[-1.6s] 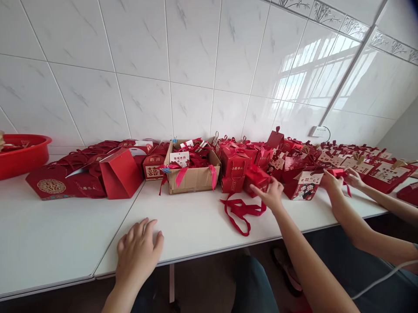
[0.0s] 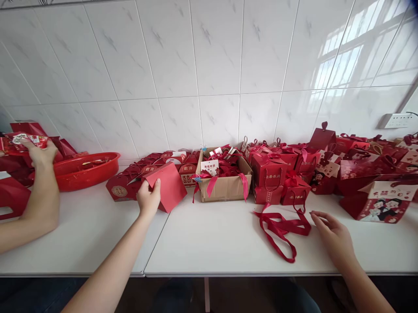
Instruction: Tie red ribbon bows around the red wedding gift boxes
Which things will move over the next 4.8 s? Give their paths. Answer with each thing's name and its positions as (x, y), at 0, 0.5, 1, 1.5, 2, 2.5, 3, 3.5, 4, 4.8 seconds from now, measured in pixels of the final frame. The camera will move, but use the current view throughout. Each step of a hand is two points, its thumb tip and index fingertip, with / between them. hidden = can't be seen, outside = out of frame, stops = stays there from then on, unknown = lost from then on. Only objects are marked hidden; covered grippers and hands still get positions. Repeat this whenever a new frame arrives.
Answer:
red triangular gift box: (167, 187) (172, 189) (169, 190) (169, 228) (212, 241) (215, 242) (216, 242) (215, 242) (216, 238) (210, 231)
white printed wedding card: (210, 167) (210, 167) (208, 169) (233, 179) (226, 218) (216, 225) (217, 225) (217, 224) (217, 222) (214, 222)
left hand: (159, 181)/(157, 181) (168, 191)/(158, 185) (167, 188)/(157, 182) (157, 217)/(147, 207) (200, 216)/(203, 213) (205, 214)/(199, 203) (209, 214)/(207, 211) (209, 213)/(207, 212) (208, 213)/(206, 215) (204, 212)/(206, 217)
right hand: (310, 214)/(308, 214) (225, 161)/(221, 161) (211, 161)/(212, 158) (252, 179)/(252, 174) (247, 213)/(241, 207) (222, 209)/(222, 210) (225, 208)/(224, 209) (225, 209)/(225, 210) (233, 160)/(228, 165) (223, 159)/(226, 157)

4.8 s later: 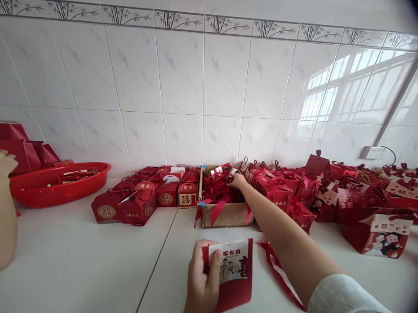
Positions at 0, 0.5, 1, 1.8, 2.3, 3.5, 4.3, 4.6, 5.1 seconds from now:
red triangular gift box: (229, 276) (232, 286) outside hidden outside outside outside outside outside
white printed wedding card: (229, 262) (228, 264) outside hidden outside outside outside outside outside
dark red strap handle: hidden (249, 184) outside outside outside outside outside outside outside
right hand: (227, 180)/(229, 177) (247, 187)/(242, 185) outside outside outside outside outside outside outside

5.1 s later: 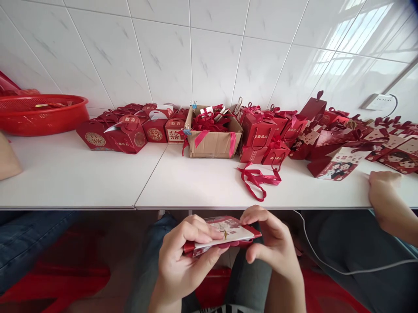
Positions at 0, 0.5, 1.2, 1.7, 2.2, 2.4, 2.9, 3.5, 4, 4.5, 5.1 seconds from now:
red triangular gift box: (222, 235) (219, 232) (231, 236) (229, 243) (223, 238) (220, 237) (217, 242) (215, 240) (217, 249) (219, 249) (216, 244)
white printed wedding card: (225, 233) (219, 230) (232, 242) (239, 250) (236, 245) (230, 246) (225, 248) (222, 246) (219, 249) (220, 252) (216, 244)
dark red strap handle: (235, 244) (240, 242) (280, 270) (279, 268) (268, 269) (265, 271) (261, 269) (260, 284) (262, 277) (262, 285) (245, 255)
left hand: (220, 246)/(210, 247) (211, 238)/(199, 242) (230, 259)/(220, 264) (234, 273)/(231, 282) (237, 264)/(236, 273) (240, 265)/(235, 272) (236, 265)/(228, 267) (236, 266)/(226, 271) (234, 264)/(229, 225) (231, 267)/(232, 263) (213, 242)/(223, 246)
right hand: (246, 259)/(247, 230) (248, 244)/(258, 244) (312, 266)/(353, 289) (294, 236)/(292, 230) (263, 250)/(259, 238) (256, 260)/(249, 251) (253, 258)/(245, 256) (250, 277)/(243, 269) (248, 270)/(238, 266) (249, 275)/(239, 276) (239, 253)/(242, 250)

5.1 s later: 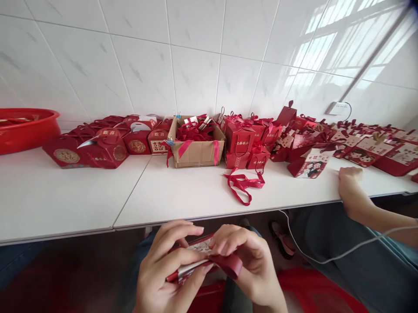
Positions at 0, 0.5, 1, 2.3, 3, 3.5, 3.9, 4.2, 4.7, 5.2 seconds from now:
red triangular gift box: (197, 256) (207, 249) (227, 240) (289, 172) stops
white printed wedding card: (198, 256) (206, 246) (222, 233) (294, 159) stops
dark red strap handle: (228, 264) (229, 254) (225, 215) (303, 148) stops
red gift box with gold emblem: (104, 150) (104, 150) (104, 150) (104, 150) (100, 152) (126, 163) (149, 172) (161, 176) (161, 173) (175, 175)
left hand: (198, 256)/(207, 258) (202, 246)/(210, 245) (182, 245)/(177, 200) (192, 225)/(187, 204) (119, 160)/(86, 157) unknown
right hand: (222, 263)/(223, 259) (217, 254)/(221, 227) (248, 251)/(251, 220) (255, 204)/(257, 197) (254, 206)/(257, 199) unknown

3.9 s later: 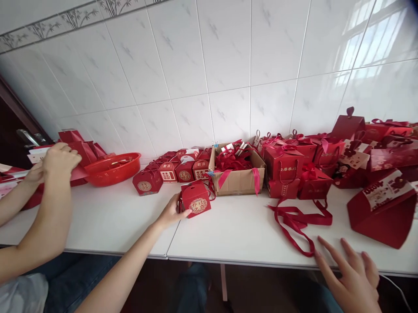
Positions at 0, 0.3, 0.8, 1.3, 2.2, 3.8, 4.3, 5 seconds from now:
red gift box with gold emblem: (195, 198) (205, 202) (205, 199) (219, 205) (237, 213) stops
red satin ribbon: (295, 227) (295, 227) (295, 227) (292, 223) (274, 262) outside outside (332, 263)
left hand: (189, 209)/(187, 195) (193, 222)/(194, 204) (184, 197)/(190, 197) (215, 233)/(220, 216) (271, 291)/(264, 303) outside unknown

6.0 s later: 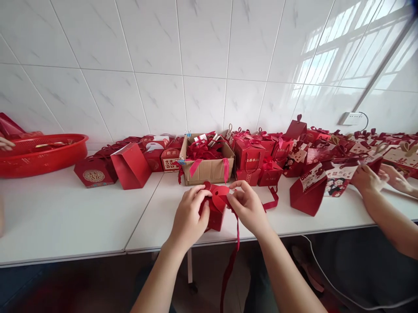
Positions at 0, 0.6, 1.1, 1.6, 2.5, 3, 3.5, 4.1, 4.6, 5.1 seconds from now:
red gift box with gold emblem: (214, 209) (221, 222) (217, 221) (213, 223) (215, 224) (214, 224) (215, 224) (215, 223) (216, 219) (216, 219)
red satin ribbon: (236, 239) (242, 233) (238, 232) (232, 219) (239, 230) (238, 231) (238, 231) (238, 231) (235, 216) (241, 225)
left hand: (205, 200)/(213, 197) (215, 209)/(221, 202) (219, 195)/(222, 199) (211, 170)/(212, 178) (201, 196)/(196, 197) (194, 196)/(189, 194) (197, 197)/(191, 193) (197, 192)/(194, 202) (145, 208)/(141, 210) (193, 215)/(188, 235)
right hand: (228, 194)/(231, 192) (230, 200)/(230, 193) (226, 192)/(227, 191) (223, 182)/(220, 187) (216, 181)/(221, 191) (210, 198)/(212, 210) (205, 198)/(209, 209) (205, 193)/(208, 204) (253, 238)/(251, 257) (244, 223)/(236, 219)

